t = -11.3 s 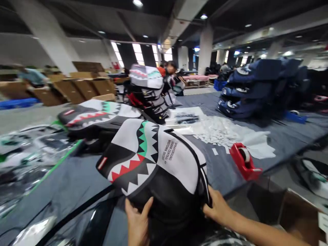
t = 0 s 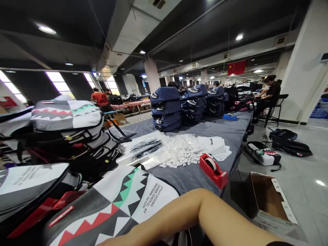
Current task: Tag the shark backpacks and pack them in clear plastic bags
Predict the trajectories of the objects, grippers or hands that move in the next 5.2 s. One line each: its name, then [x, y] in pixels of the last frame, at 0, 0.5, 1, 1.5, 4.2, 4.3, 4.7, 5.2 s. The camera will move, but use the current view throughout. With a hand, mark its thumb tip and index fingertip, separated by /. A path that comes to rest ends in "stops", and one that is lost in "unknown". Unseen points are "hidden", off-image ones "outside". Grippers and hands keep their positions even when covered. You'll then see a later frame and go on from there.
black and white shark backpack: hidden hidden [126, 225] [136, 216] outside stops
translucent white wrapping sheet: hidden hidden hidden hidden [219, 151] [223, 161] outside outside

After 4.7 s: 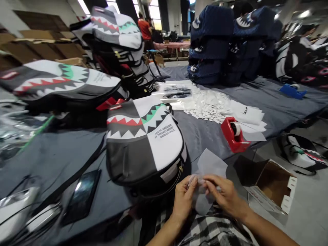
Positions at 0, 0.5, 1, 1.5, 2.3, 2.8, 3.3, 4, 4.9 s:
black and white shark backpack: [146, 145] [146, 145] [146, 145] [146, 145] [146, 145] [146, 145] [146, 141] [137, 120] [132, 133]
translucent white wrapping sheet: [208, 179] [164, 202] [154, 206] [167, 194] [172, 182] [166, 189] [167, 188] [140, 153] [146, 164]
left hand: [198, 177]/[201, 182] [150, 204]/[154, 201] [137, 206]/[137, 199] [156, 196]/[160, 194] [158, 194]/[165, 188] [156, 198]/[159, 195] [158, 195]/[156, 196] [130, 158]/[113, 157] [112, 177]/[127, 181]
right hand: [205, 186]/[198, 182] [172, 192]/[178, 190] [160, 189]/[168, 190] [183, 185]/[188, 183] [181, 170]/[182, 168] [180, 179]/[177, 179] [177, 179]/[179, 177] [155, 133]/[165, 131] [163, 155]/[168, 155]

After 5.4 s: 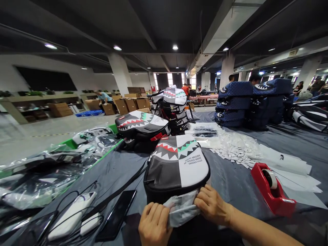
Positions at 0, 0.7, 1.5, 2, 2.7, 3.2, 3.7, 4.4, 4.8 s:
black and white shark backpack: [177, 166] [179, 170] [179, 169] [180, 169] [181, 171] stops
translucent white wrapping sheet: [182, 208] [191, 216] [194, 217] [194, 218] [196, 213] [196, 214] [194, 218] [192, 222] [192, 227]
left hand: [165, 214]/[169, 216] [182, 223]/[182, 215] [181, 222]/[179, 225] [180, 224]/[182, 229] [178, 221]/[180, 224] [177, 228]/[181, 228] [178, 229]/[182, 229] [175, 236]/[181, 233] outside
right hand: [198, 204]/[195, 207] [203, 204]/[200, 205] [203, 207]/[207, 205] [205, 203]/[207, 204] [208, 196]/[209, 197] [207, 194]/[208, 198] [207, 206]/[202, 203] [203, 202]/[204, 205] [208, 205]/[209, 208]

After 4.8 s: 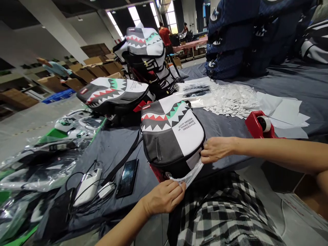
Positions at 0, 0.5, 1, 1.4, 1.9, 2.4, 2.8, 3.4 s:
translucent white wrapping sheet: [191, 175] [199, 167] [202, 164] [199, 163] [191, 174] [187, 173] [186, 172] [195, 165]
left hand: [182, 192]/[186, 188] [194, 170]/[194, 168] [202, 168]/[199, 179] [197, 173]/[195, 175] [184, 176]/[186, 176] [175, 177]/[176, 174] [171, 173]/[174, 172] [200, 144]/[199, 165]
right hand: [204, 157]/[206, 159] [207, 160]/[206, 162] [204, 152]/[206, 155] [207, 153]/[208, 155] [197, 167]/[193, 166] [201, 166]/[195, 164] [195, 167]/[193, 162] [203, 158]/[195, 157]

